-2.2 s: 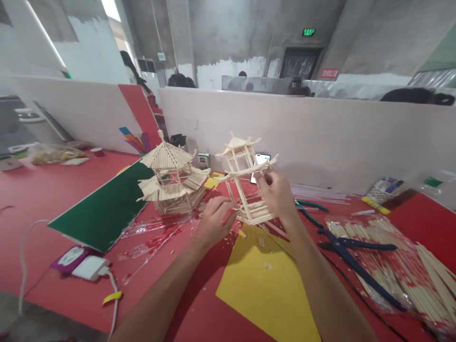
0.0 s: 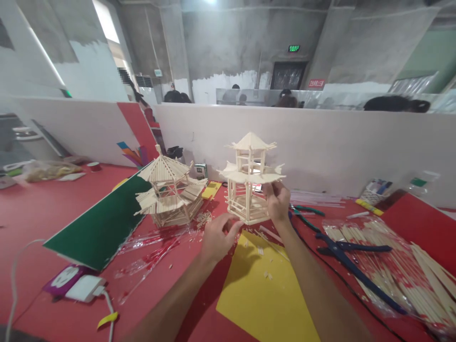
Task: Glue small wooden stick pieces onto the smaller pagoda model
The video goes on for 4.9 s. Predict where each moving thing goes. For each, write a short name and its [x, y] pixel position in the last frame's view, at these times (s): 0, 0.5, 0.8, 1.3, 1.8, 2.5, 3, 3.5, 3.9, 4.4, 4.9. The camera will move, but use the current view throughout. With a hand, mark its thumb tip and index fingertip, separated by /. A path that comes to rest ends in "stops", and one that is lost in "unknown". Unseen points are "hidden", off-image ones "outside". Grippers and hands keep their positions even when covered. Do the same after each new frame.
smaller wooden pagoda model: [250, 181] [257, 176] [255, 177] [257, 177] [258, 178] [240, 190] [233, 193] [238, 192] [236, 190] stops
left hand: [240, 224]/[239, 223] [240, 217]/[239, 215] [242, 215]/[240, 216] [257, 254]/[261, 256] [250, 240]/[247, 243] [211, 222]/[214, 223] [212, 224]/[212, 224] [210, 223]/[210, 225] [213, 228]/[210, 227] [207, 230]/[213, 233] [215, 226]/[211, 233]
right hand: [267, 182]/[268, 194] [271, 187]/[271, 198] [266, 188]/[267, 200] [271, 186]/[270, 197] [273, 185]/[273, 197] [257, 194]/[260, 204] [249, 195]/[252, 204] [256, 193]/[251, 193] [253, 194]/[248, 194] [251, 196]/[246, 194] [248, 197]/[245, 194]

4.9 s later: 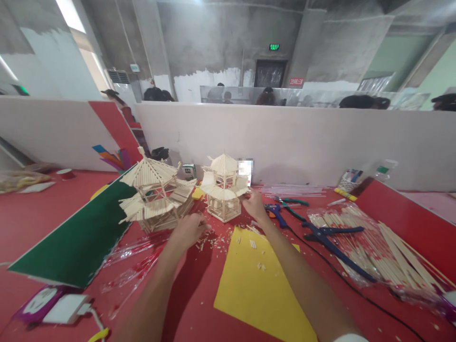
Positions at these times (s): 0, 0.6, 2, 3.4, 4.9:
left hand: [207, 226]/[204, 234] [221, 235]/[219, 241] [226, 234]/[220, 240] [246, 243]/[245, 241] [249, 235]/[249, 238]
right hand: [238, 195]/[235, 192] [235, 197]/[234, 196] [261, 265]/[262, 265] [253, 242]/[252, 244] [252, 234]/[252, 235]

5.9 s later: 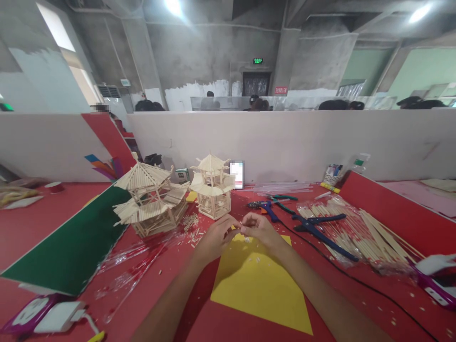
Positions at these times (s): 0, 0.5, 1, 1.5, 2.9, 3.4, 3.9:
blue hot glue gun: [264, 205] [264, 205] [264, 205] [264, 205] [265, 197] [259, 208] [257, 216]
left hand: [238, 230]/[242, 230] [238, 224]/[238, 227] [241, 231]/[238, 233] [240, 232]/[238, 235] [213, 241]/[221, 236] stops
right hand: [241, 231]/[244, 225] [241, 226]/[243, 221] [243, 231]/[245, 226] [244, 226]/[245, 223] [271, 206]/[268, 209] [261, 221]/[258, 217] [259, 229]/[253, 218]

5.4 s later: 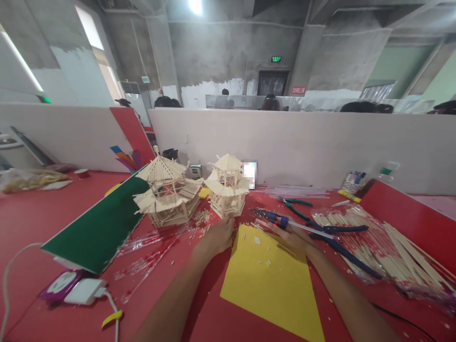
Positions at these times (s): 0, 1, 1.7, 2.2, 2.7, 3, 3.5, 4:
blue hot glue gun: [275, 219] [273, 220] [257, 216] [244, 213] [244, 214] [242, 215] [243, 215] hidden
left hand: [227, 237]/[236, 230] [222, 240]/[234, 230] [221, 233]/[225, 233] [217, 228]/[219, 229] [216, 225]/[219, 225] stops

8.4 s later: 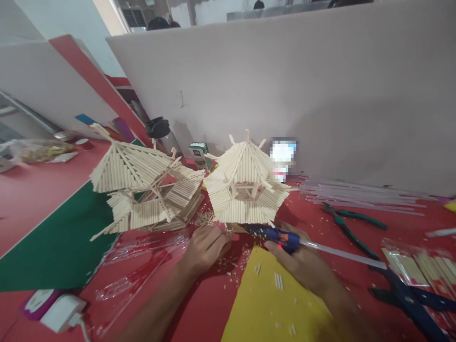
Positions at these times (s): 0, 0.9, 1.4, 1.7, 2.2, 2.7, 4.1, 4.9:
blue hot glue gun: [280, 237] [315, 239] [322, 229] [323, 226] [314, 226] [309, 224] [321, 235] [315, 222]
left hand: [227, 240]/[229, 242] [229, 239]/[231, 239] [228, 238]/[233, 234] [227, 236]/[232, 231] [227, 237]/[233, 234] [227, 236]/[233, 233] [240, 258]/[247, 251] [255, 246]/[267, 227]
right hand: [269, 244]/[268, 234] [310, 252]/[305, 262] [311, 245]/[316, 241] [312, 239]/[318, 237] [308, 241]/[308, 240] [307, 241]/[323, 248] [325, 260]/[328, 254] [320, 241]/[321, 238]

